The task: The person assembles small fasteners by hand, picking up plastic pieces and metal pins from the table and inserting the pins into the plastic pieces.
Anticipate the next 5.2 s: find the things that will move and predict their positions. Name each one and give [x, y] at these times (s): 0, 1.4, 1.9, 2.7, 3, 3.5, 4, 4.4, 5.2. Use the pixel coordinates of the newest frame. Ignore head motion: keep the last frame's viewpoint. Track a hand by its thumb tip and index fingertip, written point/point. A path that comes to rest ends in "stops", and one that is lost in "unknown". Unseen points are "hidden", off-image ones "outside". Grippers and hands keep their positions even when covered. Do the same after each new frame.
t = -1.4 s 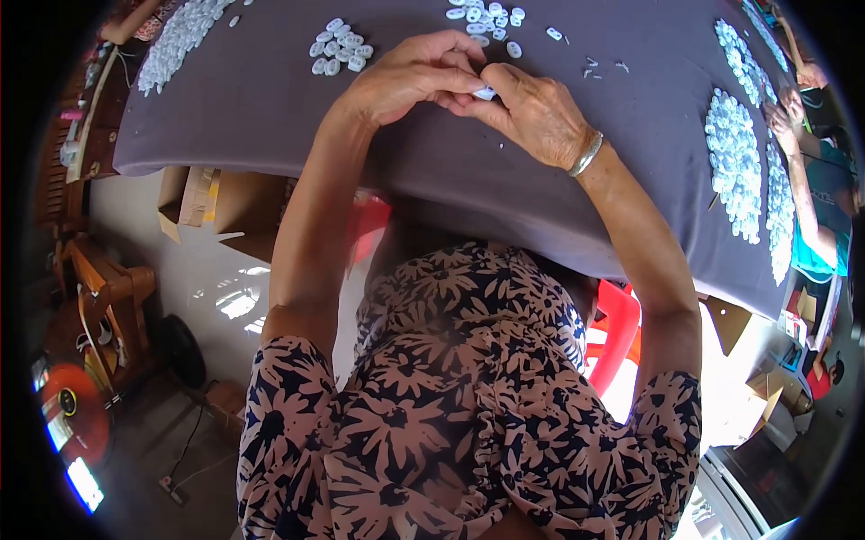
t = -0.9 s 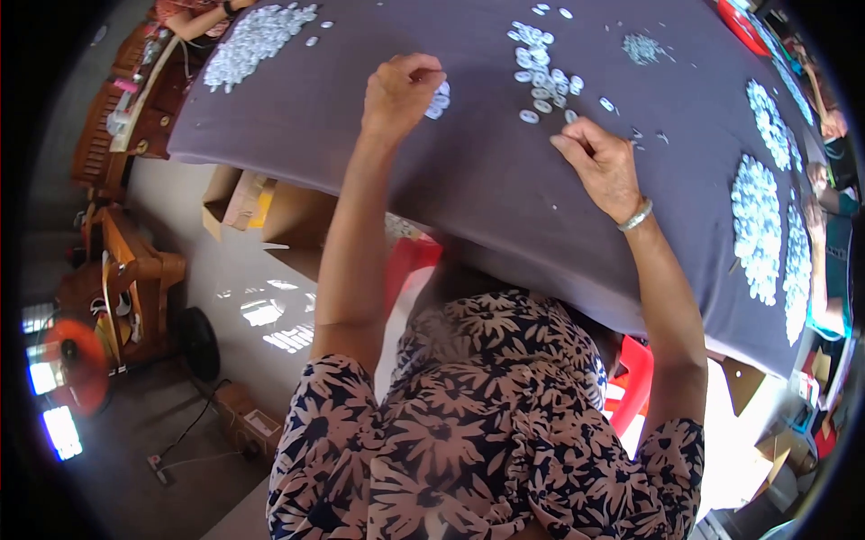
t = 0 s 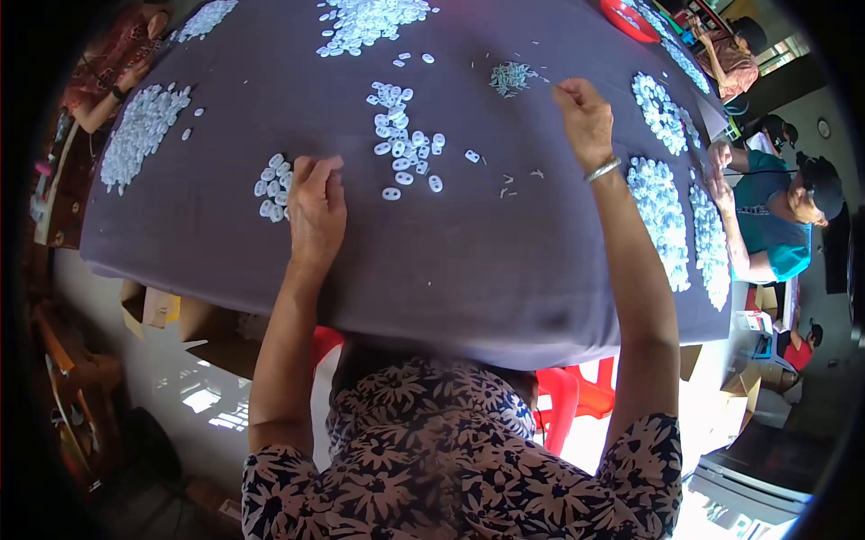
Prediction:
white oval plastic piece: [472, 155] [472, 155] [472, 155] [445, 173] [435, 180] [442, 198] [438, 197] [430, 209] [447, 210]
left hand: [333, 176]/[340, 162] [341, 172]/[347, 158] [341, 172]/[349, 159] [347, 173]/[355, 155] [422, 195]/[417, 163] [436, 207]/[427, 173] [434, 208]/[430, 169] [430, 213]/[422, 178] [446, 216]/[438, 182]
right hand: [551, 87]/[554, 92] [544, 173]/[543, 164] [525, 165]/[520, 155] [462, 162]/[468, 153] [448, 189]/[451, 186] [452, 198]/[449, 194] [448, 203]/[441, 202] [487, 196]/[485, 188] [502, 185]/[499, 185]

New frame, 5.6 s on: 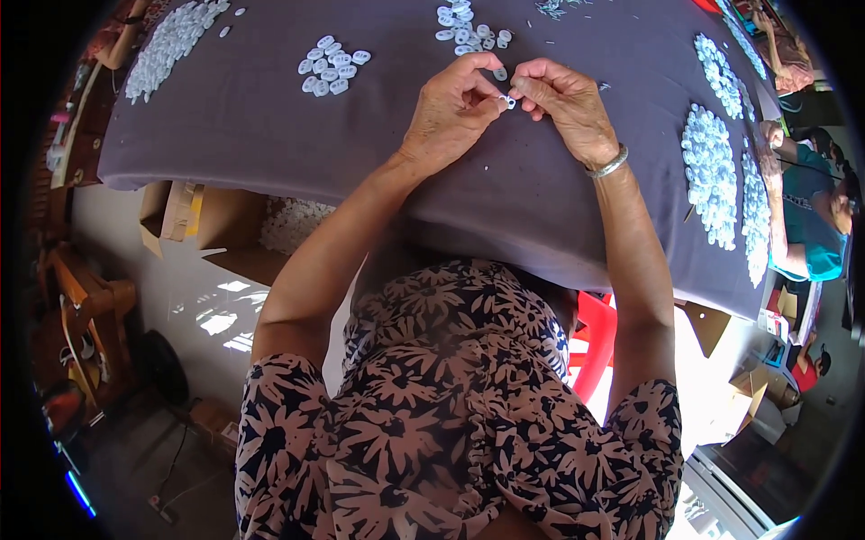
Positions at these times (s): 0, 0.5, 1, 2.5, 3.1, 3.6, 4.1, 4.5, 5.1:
white oval plastic piece: [508, 101] [509, 103] [506, 103] [498, 100] [495, 97] [498, 98] [497, 99] [503, 115] [479, 101]
small metal pin: hidden hidden hidden hidden hidden hidden hidden [570, 79] [539, 87]
left hand: [503, 103]/[501, 70] [501, 102]/[498, 68] [498, 102]/[495, 83] [497, 100]/[483, 72] [495, 98]/[485, 72] [497, 98]/[489, 73] [496, 100]/[492, 76] [501, 112]/[508, 103] [515, 108]/[506, 68]
right hand: [521, 78]/[511, 79] [512, 87]/[506, 85] [506, 87]/[502, 90] [610, 78]/[611, 76] [585, 76]/[583, 71] [579, 86]/[587, 83] [576, 83]/[585, 86] [580, 83]/[584, 85] [541, 82]/[537, 84]

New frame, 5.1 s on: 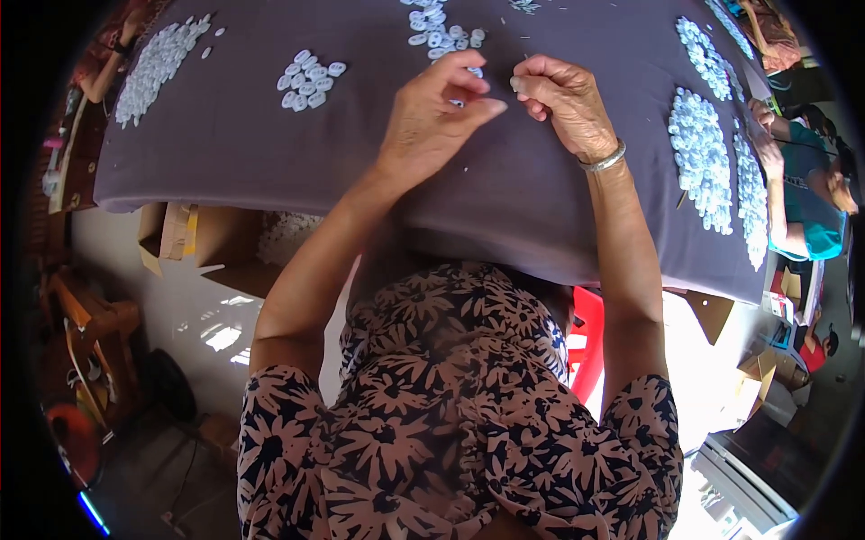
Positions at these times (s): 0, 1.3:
small metal pin: [515, 84] [483, 98]
left hand: [491, 107]/[479, 67] [473, 98]/[480, 68]
right hand: [516, 78]/[512, 81] [489, 98]/[487, 102]

